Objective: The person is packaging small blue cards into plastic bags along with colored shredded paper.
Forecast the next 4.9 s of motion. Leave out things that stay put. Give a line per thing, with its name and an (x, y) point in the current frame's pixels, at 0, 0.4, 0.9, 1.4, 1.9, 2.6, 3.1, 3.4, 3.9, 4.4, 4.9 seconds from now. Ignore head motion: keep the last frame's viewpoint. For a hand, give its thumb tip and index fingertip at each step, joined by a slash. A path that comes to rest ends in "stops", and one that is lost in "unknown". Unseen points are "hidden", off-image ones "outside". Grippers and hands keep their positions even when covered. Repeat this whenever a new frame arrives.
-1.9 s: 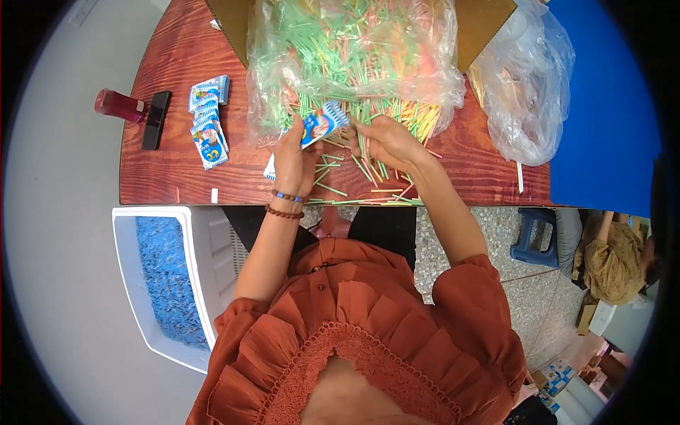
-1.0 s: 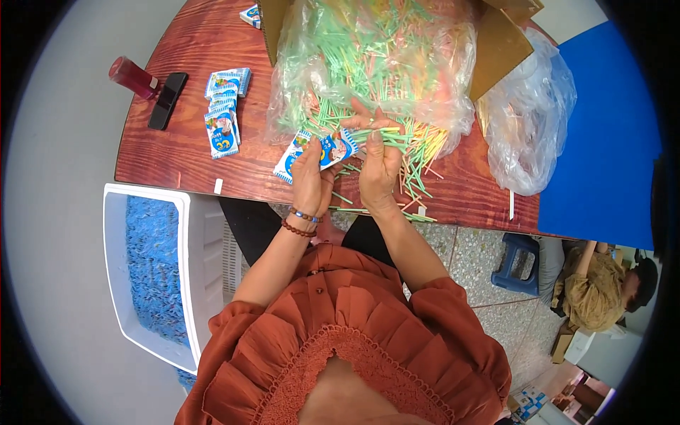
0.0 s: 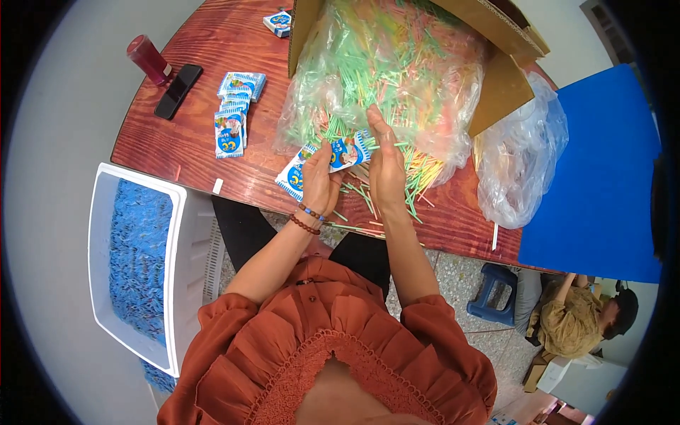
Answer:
blue and white printed packet: (346, 152) (337, 147) (306, 131) (255, 131) (226, 137) stops
blue and white printed packet: (294, 174) (294, 174) (294, 174) (294, 174) (294, 174) (303, 170) (293, 176) (308, 173) (314, 176) (319, 177) (328, 176)
left hand: (324, 142)/(341, 142) (315, 138)/(331, 135) (284, 132)/(294, 126) (243, 136)/(256, 125) (211, 169)/(204, 162) (293, 174)/(279, 169) (270, 178)/(269, 170) (291, 166)/(291, 163) (291, 166)/(294, 166) (293, 166)/(299, 166) (296, 164)/(305, 167)
right hand: (379, 133)/(366, 113) (363, 128)/(366, 99) (316, 141)/(322, 119) (283, 134)/(283, 119) (241, 126)/(244, 122) (329, 175)/(331, 167) (313, 165)/(313, 159) (321, 171)/(318, 168) (323, 173)/(323, 172) (328, 175)/(329, 178) (350, 179)/(351, 171)

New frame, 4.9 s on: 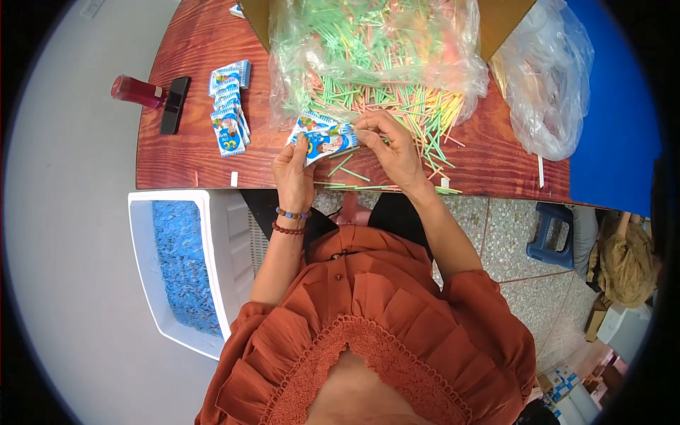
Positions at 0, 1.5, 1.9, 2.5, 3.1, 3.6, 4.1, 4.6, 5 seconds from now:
blue and white printed packet: (328, 141) (317, 153) (313, 154) (313, 153) (317, 153) (316, 149) (319, 142) (312, 143) (327, 135)
bunch of colored straws: hidden hidden hidden hidden hidden (393, 96) (390, 99) (375, 100) (408, 94)
left hand: (301, 137)/(312, 137) (290, 139)/(309, 150) (291, 140)/(310, 141) (292, 141)/(308, 142) (296, 140)/(312, 139) (298, 138)/(315, 133) (301, 134)/(316, 131) (295, 135)/(313, 135) (309, 126)/(325, 126)
right hand: (358, 137)/(358, 128) (393, 119)/(392, 108) (392, 113)/(393, 110) (410, 116)/(416, 102) (411, 109)/(414, 105) (390, 102)/(384, 102) (386, 103)/(384, 104) (385, 104)/(385, 98) (401, 84)/(392, 81)

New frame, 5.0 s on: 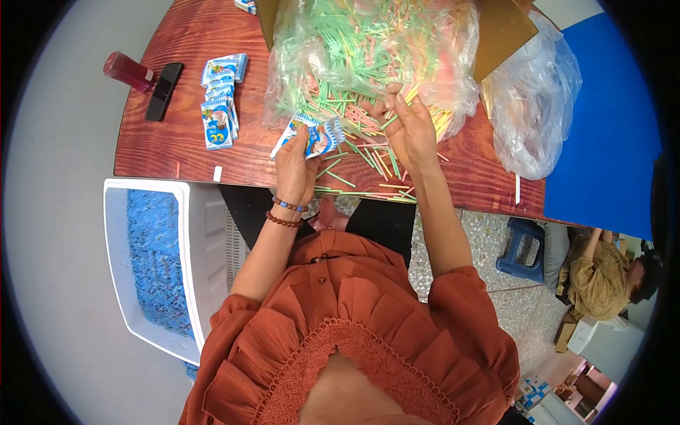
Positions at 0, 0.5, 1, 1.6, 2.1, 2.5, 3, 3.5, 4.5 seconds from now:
blue and white printed packet: (320, 138) (319, 140) (319, 136) (320, 128) (273, 126) (253, 131) (239, 146) (208, 151) (216, 137)
blue and white printed packet: (291, 134) (291, 134) (291, 134) (291, 134) (291, 134) (291, 134) (291, 134) (291, 134) (279, 146)
bunch of colored straws: (402, 106) (366, 123) (351, 124) hidden hidden hidden hidden hidden hidden
left hand: (299, 128)/(315, 130) (295, 128)/(312, 128) (295, 127)/(313, 127) (291, 121)/(305, 116) (261, 129)/(272, 116) (237, 139)/(249, 122) (217, 157)/(229, 137) (204, 165)/(206, 150) (290, 146)/(274, 147)
right hand: (396, 96)/(388, 92) (357, 116)/(347, 112) (337, 119)/(325, 102) (321, 112)/(336, 73) (280, 129)/(282, 91) (266, 117)/(256, 101) (243, 134)/(241, 130) (205, 143)/(203, 138) (326, 138)/(326, 136)

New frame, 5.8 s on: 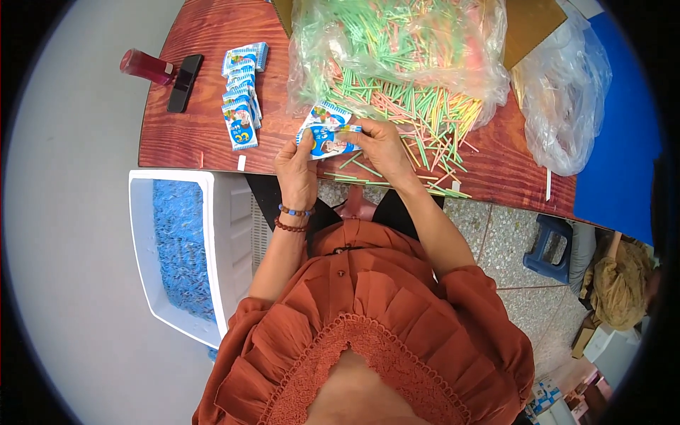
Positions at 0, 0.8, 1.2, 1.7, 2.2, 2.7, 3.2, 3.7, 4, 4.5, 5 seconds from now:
blue and white printed packet: (331, 141) (339, 146) (338, 150) (340, 145) (337, 147) (341, 147) (346, 136) (332, 129) (343, 127) (348, 124) (343, 109)
bunch of colored straws: hidden hidden hidden hidden hidden (428, 93) (417, 116) (382, 110) (408, 89) (388, 104) hidden
left hand: (303, 135)/(312, 134) (314, 135)/(322, 132) (310, 135)/(325, 140) (306, 134)/(324, 139) (306, 136)/(323, 138) (311, 136)/(327, 138) (322, 130)/(337, 132) (309, 125)/(326, 126) (319, 122)/(334, 121) (324, 115)/(343, 112) (327, 102)/(343, 97)
right hand: (343, 134)/(340, 132) (339, 161)/(333, 150) (347, 171)/(337, 154) (421, 109)/(434, 109) (406, 100)/(421, 97) (425, 99)/(430, 100) (412, 121)/(405, 117) (376, 111)/(367, 117) (400, 84)/(382, 89) (374, 100)/(358, 91) (373, 91)/(366, 58)

